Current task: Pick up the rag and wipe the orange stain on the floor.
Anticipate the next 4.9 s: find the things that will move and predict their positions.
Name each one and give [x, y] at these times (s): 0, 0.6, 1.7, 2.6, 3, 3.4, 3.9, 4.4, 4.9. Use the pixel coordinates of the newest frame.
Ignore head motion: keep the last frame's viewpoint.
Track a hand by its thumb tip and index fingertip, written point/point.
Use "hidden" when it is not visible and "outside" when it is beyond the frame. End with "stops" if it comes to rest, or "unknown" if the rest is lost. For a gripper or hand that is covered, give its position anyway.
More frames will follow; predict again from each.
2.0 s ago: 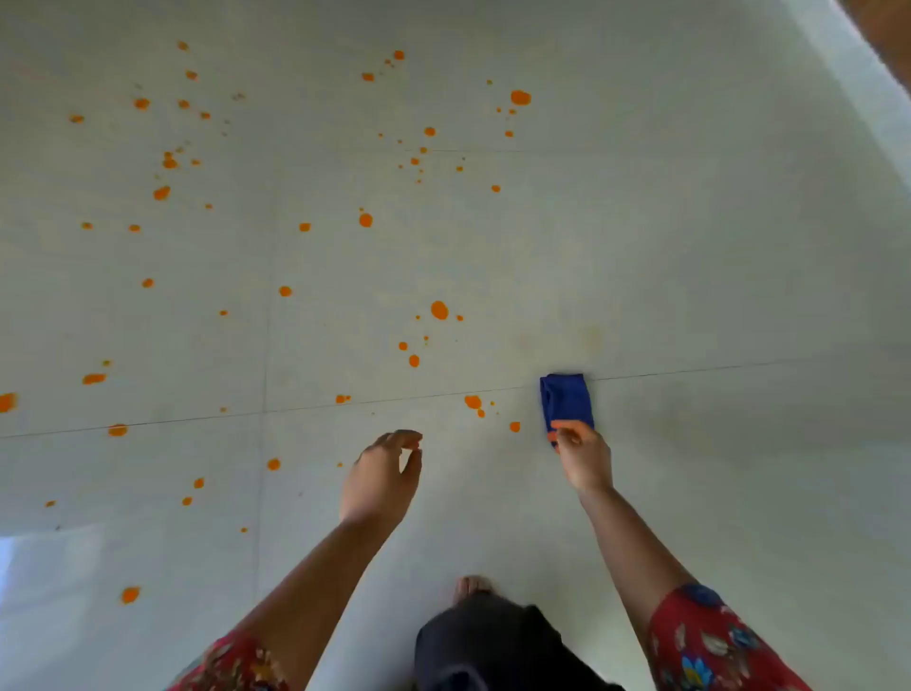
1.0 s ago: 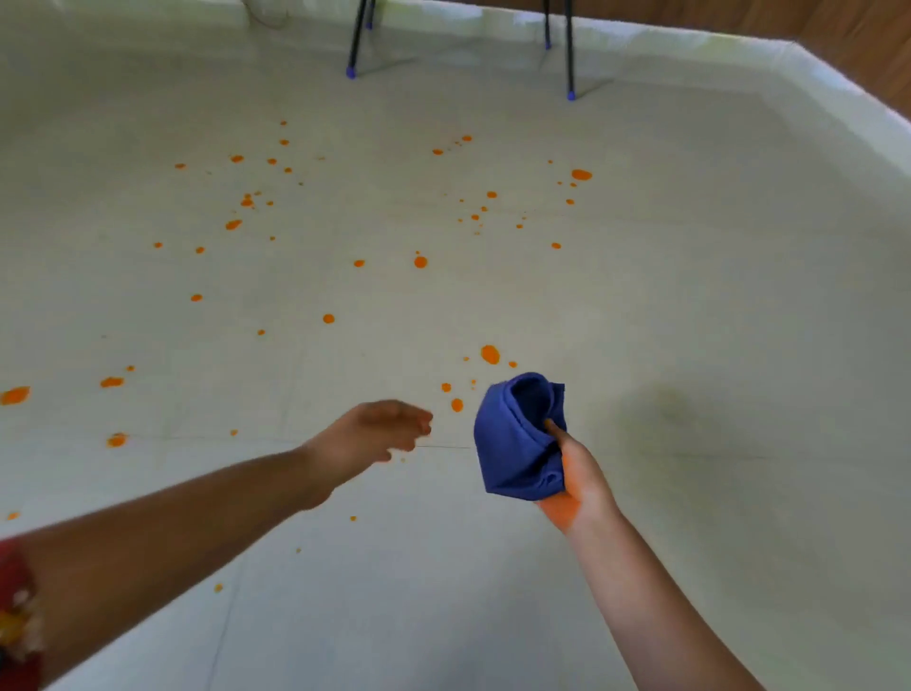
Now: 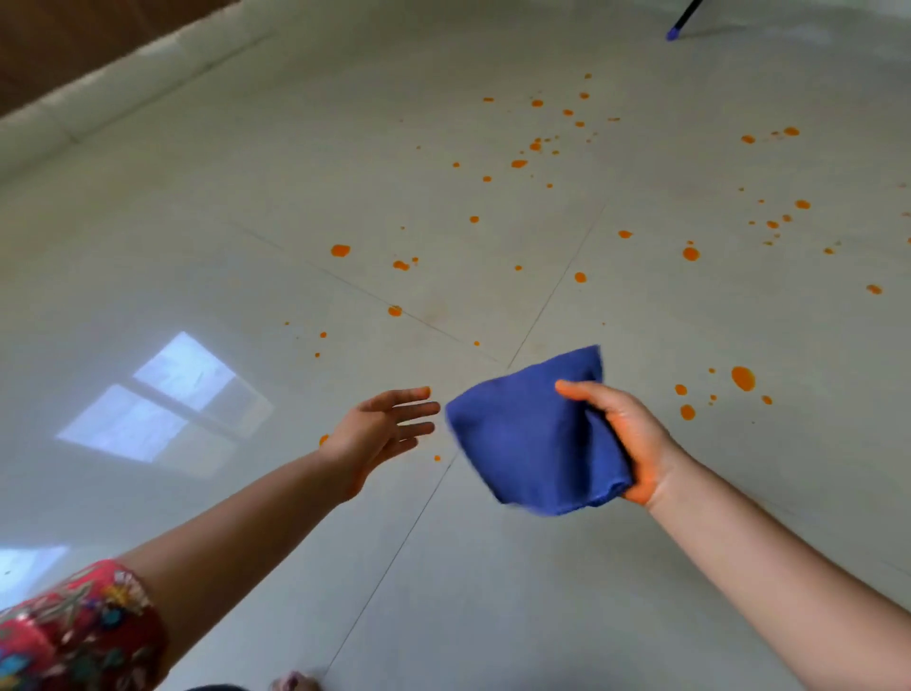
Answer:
blue rag: [538, 435] [371, 389] [382, 418] [349, 378] [339, 344] [332, 323] [380, 330] [411, 340] [428, 399]
left hand: [391, 442]/[427, 403] [243, 471]/[260, 439] [258, 443]/[259, 408] [257, 403]/[247, 376] [257, 403]/[245, 376] [258, 404]/[246, 377] [286, 403]/[272, 371] [325, 402]/[321, 372] [324, 403]/[320, 372]
right hand: [550, 389]/[525, 394] [401, 435]/[339, 402] [351, 405]/[356, 376] [319, 373]/[320, 349] [308, 336]/[314, 318] [304, 317]/[306, 301] [354, 322]/[360, 303] [385, 327]/[394, 307] [400, 398]/[390, 373]

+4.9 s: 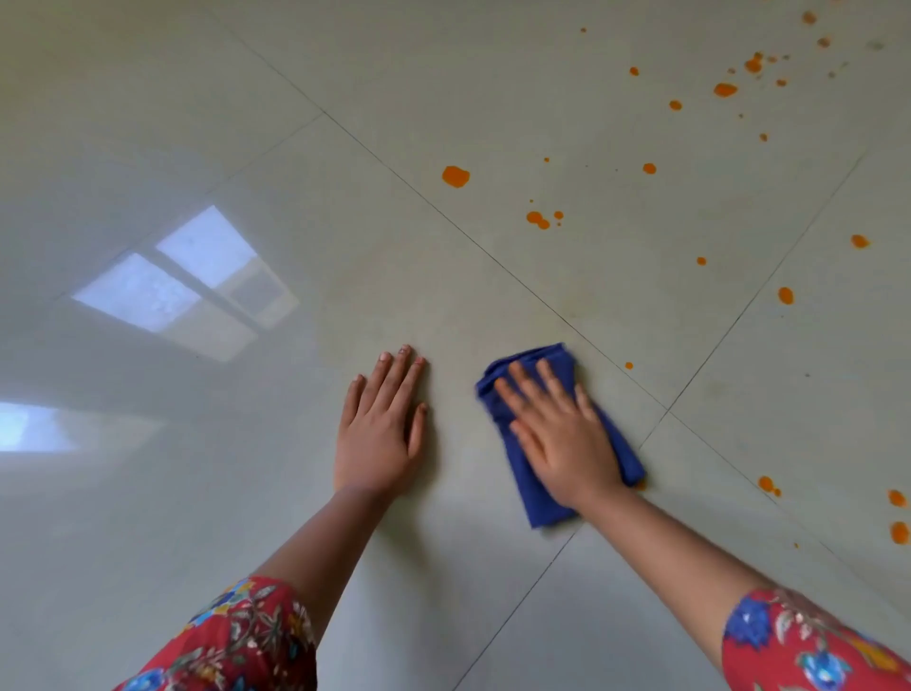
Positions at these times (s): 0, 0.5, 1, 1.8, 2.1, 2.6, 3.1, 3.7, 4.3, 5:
blue rag: [558, 435] [627, 413] [648, 390] [630, 484] [555, 509] [679, 585] [741, 605] [796, 605] [734, 530] [824, 470]
left hand: [416, 406]/[415, 359] [417, 407]/[416, 360] [420, 405]/[416, 357] [420, 406]/[417, 360] [421, 407]/[418, 361] [465, 424]/[464, 372] [638, 484]/[643, 426] [638, 512]/[651, 458] [637, 509]/[645, 456] [642, 508]/[634, 449]
right hand: [518, 422]/[506, 379] [587, 393]/[594, 352] [612, 365]/[621, 325] [584, 478]/[561, 435] [511, 509]/[486, 464] [637, 580]/[617, 519] [707, 603]/[685, 538] [755, 568]/[767, 521] [694, 510]/[694, 457] [806, 440]/[824, 407]

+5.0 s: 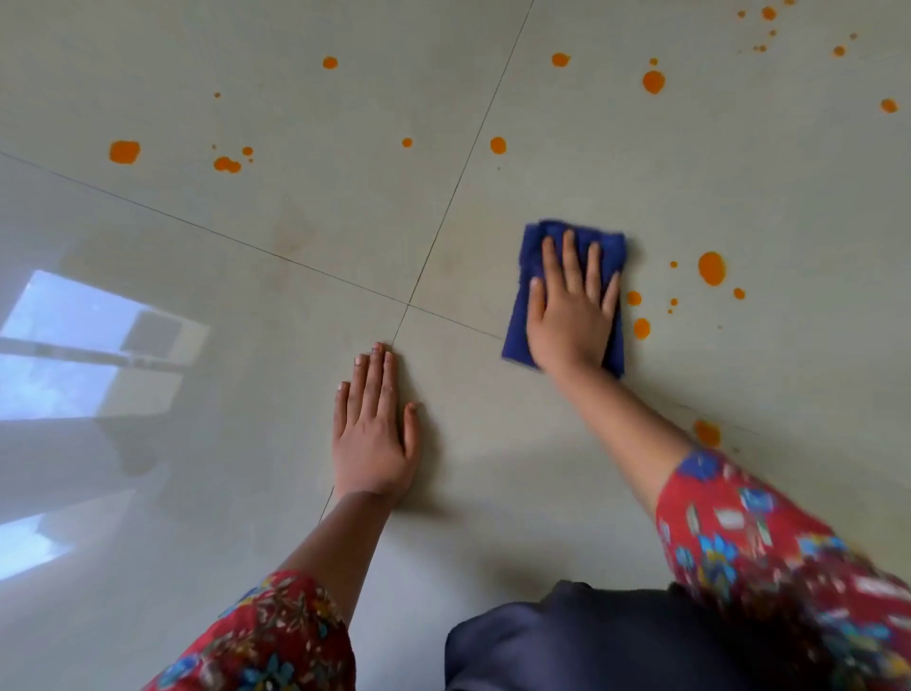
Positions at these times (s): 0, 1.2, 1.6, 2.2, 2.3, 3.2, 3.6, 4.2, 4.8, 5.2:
blue rag: [567, 299] [595, 458] [626, 507] [727, 480] [691, 453] [757, 456] [778, 415] [755, 332] [734, 341] [635, 356]
left hand: [405, 403]/[384, 353] [403, 405]/[385, 354] [432, 411]/[428, 369] [541, 456]/[533, 385] [539, 456]/[534, 385] [546, 460]/[533, 387] [575, 395]/[547, 318] [590, 387]/[547, 295] stops
right hand: [539, 280]/[553, 241] [556, 456]/[543, 407] [577, 514]/[568, 460] [690, 452]/[703, 409] [656, 430]/[670, 387] [725, 428]/[751, 393] [748, 381]/[778, 352] [725, 305]/[744, 270] [697, 334]/[688, 293] [600, 352]/[586, 310]

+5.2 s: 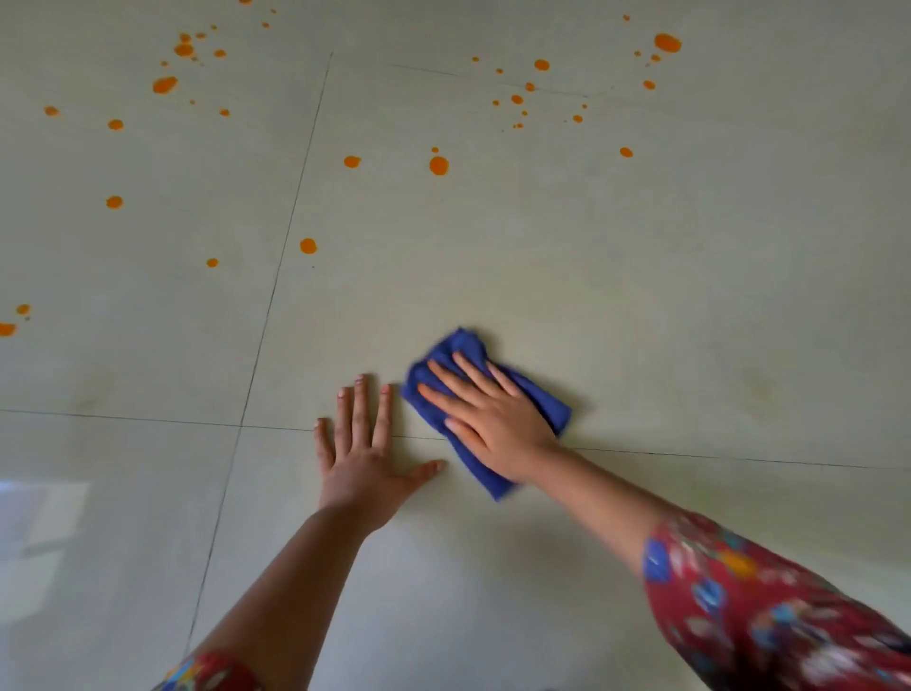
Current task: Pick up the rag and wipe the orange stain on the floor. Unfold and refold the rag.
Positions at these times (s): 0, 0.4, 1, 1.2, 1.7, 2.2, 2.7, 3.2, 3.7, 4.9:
blue rag: [483, 412] [481, 380] [523, 451] [609, 370] [540, 316] [508, 375] [570, 443] [411, 446] [366, 316] outside
left hand: [443, 459]/[382, 379] [446, 473]/[379, 380] [443, 481]/[378, 380] [444, 481]/[380, 381] [345, 474]/[262, 399] [343, 473]/[262, 399] [330, 476]/[275, 410] [260, 466]/[275, 422] [278, 312]/[309, 325] outside
right hand: [449, 418]/[427, 380] [445, 379]/[434, 339] [484, 458]/[465, 412] [573, 356]/[577, 320] [504, 306]/[507, 274] [466, 386]/[449, 346] [520, 452]/[514, 402] [379, 410]/[360, 410] [276, 323]/[332, 280] [69, 163]/[45, 177]

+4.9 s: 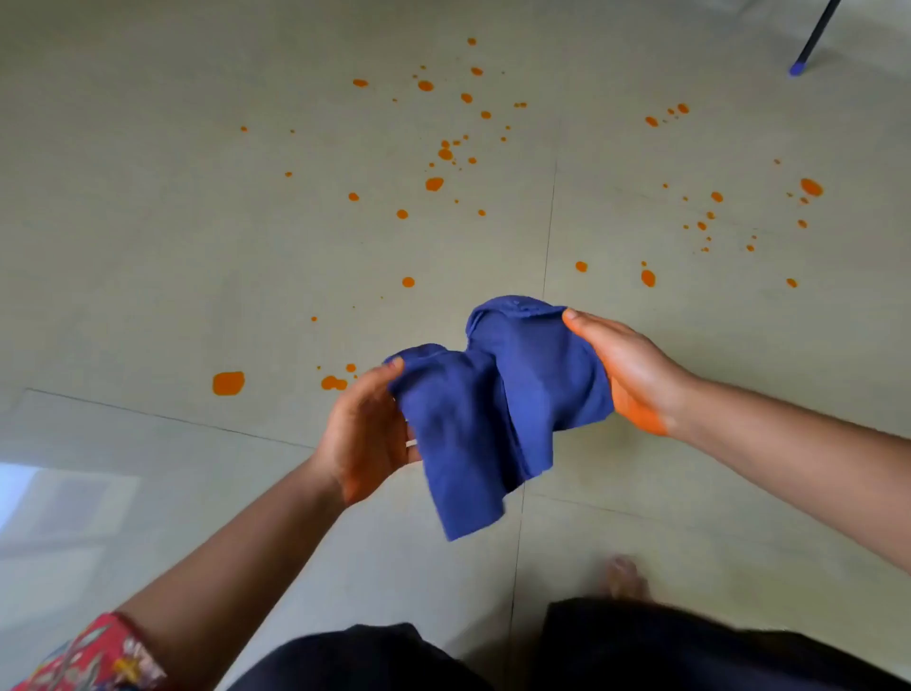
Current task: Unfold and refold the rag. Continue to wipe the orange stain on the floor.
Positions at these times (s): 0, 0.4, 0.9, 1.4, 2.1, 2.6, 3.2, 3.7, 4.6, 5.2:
blue rag: [498, 402] [463, 496] [462, 509] [444, 446] [379, 365] [388, 388] [403, 413] [330, 442] [288, 410] [266, 272]
left hand: [422, 368]/[447, 367] [397, 526]/[389, 511] [419, 487]/[418, 479] [386, 445]/[396, 426] [308, 357]/[310, 344] [224, 433]/[211, 402] [185, 448]/[159, 408] [159, 460]/[114, 421] [171, 452]/[139, 416] [174, 452]/[140, 418]
right hand: [562, 314]/[534, 319] [527, 405]/[526, 417] [472, 533]/[493, 537] [491, 464]/[483, 438] [436, 353]/[452, 346] [354, 405]/[333, 373] [388, 444]/[353, 420] [304, 461]/[259, 443] [260, 427]/[221, 401] [228, 280]/[212, 253]

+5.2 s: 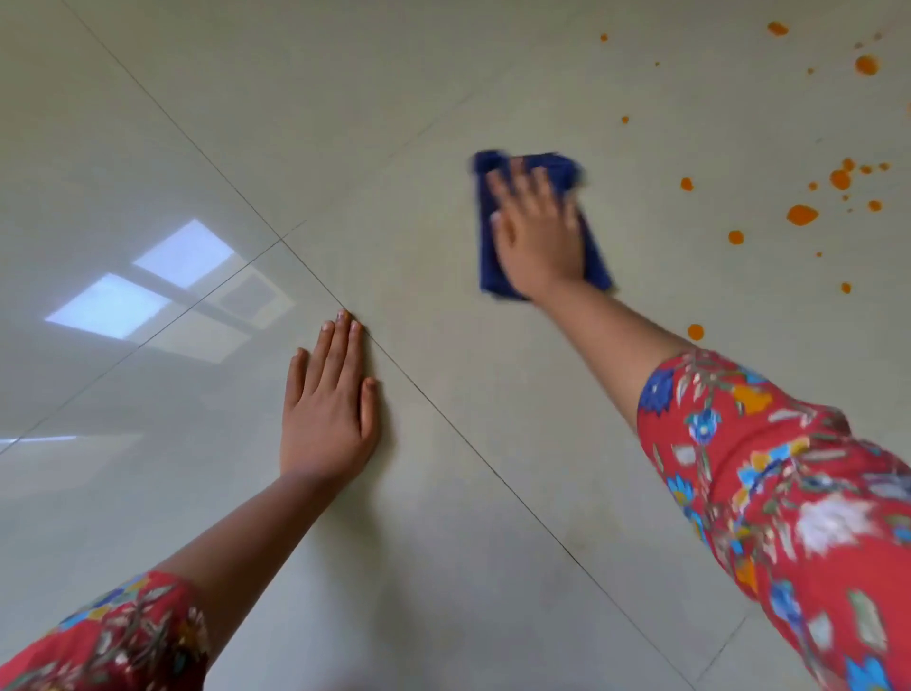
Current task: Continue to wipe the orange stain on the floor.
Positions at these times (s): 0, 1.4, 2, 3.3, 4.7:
blue rag: [538, 227] [679, 529] [746, 611] [869, 471] [813, 397]
left hand: [365, 379]/[353, 324] [494, 464]/[488, 393] [617, 499]/[619, 408] [643, 407]/[618, 341] [623, 328]/[616, 275]
right hand: [498, 218]/[497, 176] [627, 522]/[618, 467] [690, 586]/[708, 521] [834, 451]/[836, 405] [783, 371]/[793, 331]

